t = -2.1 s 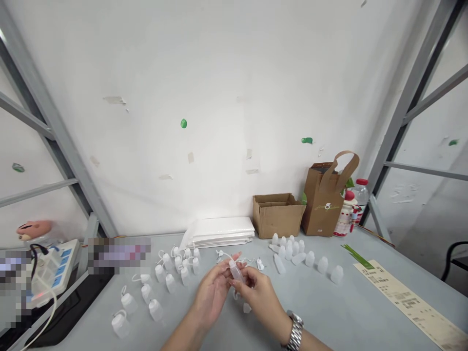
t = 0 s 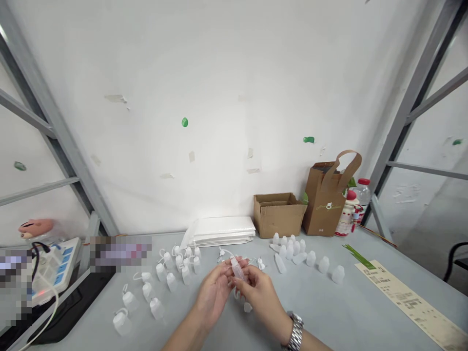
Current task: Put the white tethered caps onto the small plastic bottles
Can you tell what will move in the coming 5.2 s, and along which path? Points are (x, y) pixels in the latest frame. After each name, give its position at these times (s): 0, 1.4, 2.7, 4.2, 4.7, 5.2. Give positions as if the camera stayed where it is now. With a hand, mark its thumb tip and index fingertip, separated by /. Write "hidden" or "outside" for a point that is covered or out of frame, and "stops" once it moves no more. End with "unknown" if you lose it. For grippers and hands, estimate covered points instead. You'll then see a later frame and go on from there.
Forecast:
small translucent plastic bottle: (238, 271) (251, 253) (237, 272) (238, 273) (238, 271) (239, 263)
white plastic tether strap: (227, 252) (249, 238) (230, 267) (229, 268) (228, 269) (228, 265)
small white bottle cap: hidden (243, 291) (232, 262) (233, 263) (232, 265) (230, 257)
left hand: (230, 265)/(239, 260) (250, 299)/(252, 292) (233, 260)/(239, 261) (233, 259)/(235, 260) (231, 258)/(234, 257) (236, 268)/(233, 269)
right hand: (234, 276)/(236, 281) (246, 256)/(245, 263) (235, 273)/(235, 288) (242, 265)/(237, 284) (239, 268)/(240, 282) (245, 258)/(244, 274)

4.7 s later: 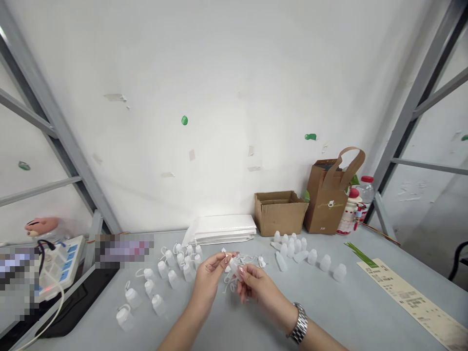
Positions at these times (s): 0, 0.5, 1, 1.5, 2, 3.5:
small translucent plastic bottle: (238, 269) (239, 261) (240, 258) (243, 252) (239, 267) (239, 270)
white plastic tether strap: (229, 267) (228, 263) (230, 262) (229, 253) (221, 260) (224, 259)
small white bottle cap: (233, 263) (231, 255) (233, 254) (235, 247) (230, 260) (230, 264)
left hand: (231, 255)/(235, 255) (236, 266)/(234, 267) (236, 264)/(233, 267) (227, 253)/(226, 252) (218, 252)/(220, 243) (226, 255)/(228, 251)
right hand: (239, 266)/(241, 280) (245, 256)/(245, 271) (246, 255)/(244, 265) (249, 254)/(245, 259) (240, 268)/(241, 274) (240, 272)/(240, 279)

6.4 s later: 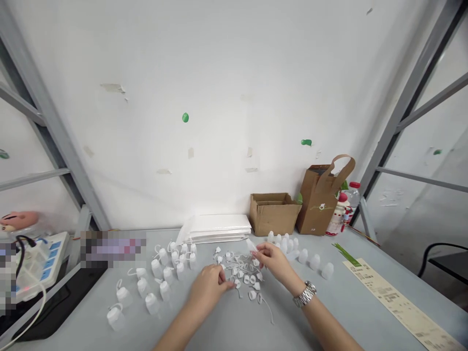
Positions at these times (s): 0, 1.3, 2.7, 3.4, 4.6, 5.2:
small translucent plastic bottle: (253, 249) (238, 272) stops
white plastic tether strap: (234, 286) (225, 269) (229, 258) (229, 257) (230, 251) (236, 251)
left hand: (231, 281)/(225, 284) (232, 260)/(231, 260) (233, 262)/(240, 257) (233, 266)/(242, 261) (232, 262)/(244, 253) (230, 262)/(242, 256)
right hand: (252, 249)/(254, 252) (237, 278)/(237, 281) (239, 275)/(237, 283) (236, 276)/(237, 282) stops

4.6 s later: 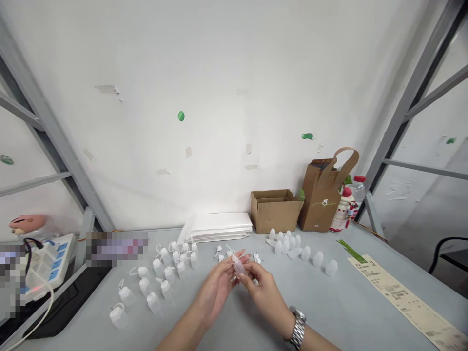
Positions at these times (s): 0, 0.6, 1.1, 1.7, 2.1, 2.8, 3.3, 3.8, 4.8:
small translucent plastic bottle: (239, 267) (238, 269) (237, 273) (237, 286) (239, 275) (255, 248) (249, 254) (241, 267) (235, 275)
white plastic tether strap: (230, 251) (236, 250) (234, 254) (238, 265) (233, 248) (254, 228) (249, 237) (235, 245) (230, 258)
small white bottle cap: hidden hidden hidden hidden hidden (236, 280) (233, 277) (224, 256) (231, 263)
left hand: (232, 261)/(244, 252) (230, 262)/(243, 255) (230, 264)/(241, 250) (236, 273)/(245, 260) (226, 255)/(240, 254) (232, 264)/(232, 263) (235, 278)/(239, 278) (224, 252)/(229, 251) (229, 257)/(231, 257)
right hand: (238, 272)/(236, 275) (236, 272)/(238, 278) (239, 276)/(237, 286) (243, 283)/(230, 295) (243, 277)/(234, 283) (258, 252)/(251, 255) (252, 256)/(248, 265) (237, 273)/(243, 272) (237, 272)/(236, 277)

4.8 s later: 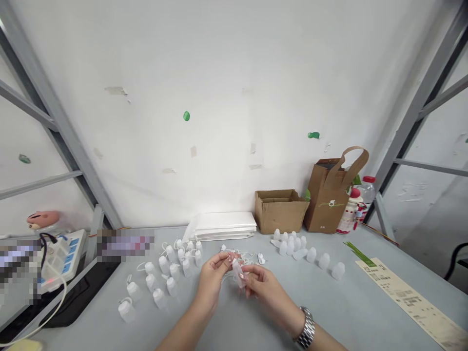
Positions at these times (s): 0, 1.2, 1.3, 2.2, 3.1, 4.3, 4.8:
small translucent plastic bottle: (239, 274) (245, 271) (244, 269) (244, 269) (243, 269) (250, 260) (250, 262)
white plastic tether strap: (234, 257) (236, 259) (236, 258) (244, 255) (241, 256) (238, 262) (229, 254)
small white bottle cap: (235, 262) (237, 262) (238, 261) (237, 263) (238, 262) (241, 254) (238, 256)
left hand: (233, 256)/(235, 256) (238, 259)/(238, 256) (237, 258)/(238, 256) (236, 257)/(239, 256) (237, 258)/(238, 258) (242, 263)/(242, 270) (224, 248)/(226, 246)
right hand: (242, 272)/(240, 276) (248, 261)/(241, 268) (243, 268)/(241, 266) (246, 265)/(246, 280) (244, 267)/(245, 281) (251, 260)/(253, 270) (249, 265)/(250, 272)

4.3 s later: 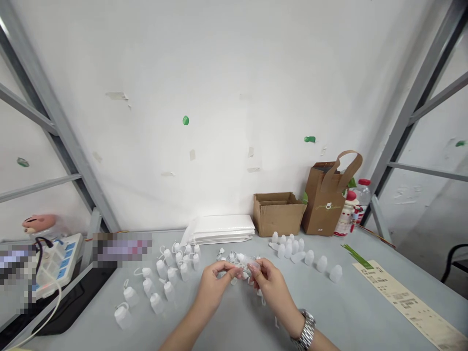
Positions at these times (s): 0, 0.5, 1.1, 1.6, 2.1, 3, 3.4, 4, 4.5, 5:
small translucent plastic bottle: (249, 263) (248, 265) (246, 271) (247, 270) (246, 273) (208, 254) stops
white plastic tether strap: (237, 265) (227, 257) (227, 258) (228, 263) (231, 262) (208, 246) (201, 247) stops
small white bottle cap: (240, 257) (237, 259) (235, 265) (237, 264) (236, 268) (208, 249) (204, 249) stops
small translucent plastic bottle: (282, 251) (282, 251) (282, 251) (282, 251) (282, 251) (282, 251) (282, 251) (285, 252) (247, 282) (245, 277)
left hand: (241, 266)/(241, 273) (223, 251)/(224, 249) (222, 254)/(224, 251) (228, 256)/(230, 255) (232, 258)/(236, 262) (245, 303)/(255, 286) (236, 281)/(239, 266) (225, 267)/(226, 269) (235, 269)/(232, 274) (236, 262)/(236, 259)
right hand: (249, 262)/(252, 273) (248, 268)/(248, 275) (245, 272)/(246, 279) (246, 272)/(246, 280) (246, 275)/(246, 282) (206, 256)/(211, 259) (229, 250)/(227, 242) (281, 242)/(282, 248) (242, 285)/(244, 286) (243, 283)/(239, 283)

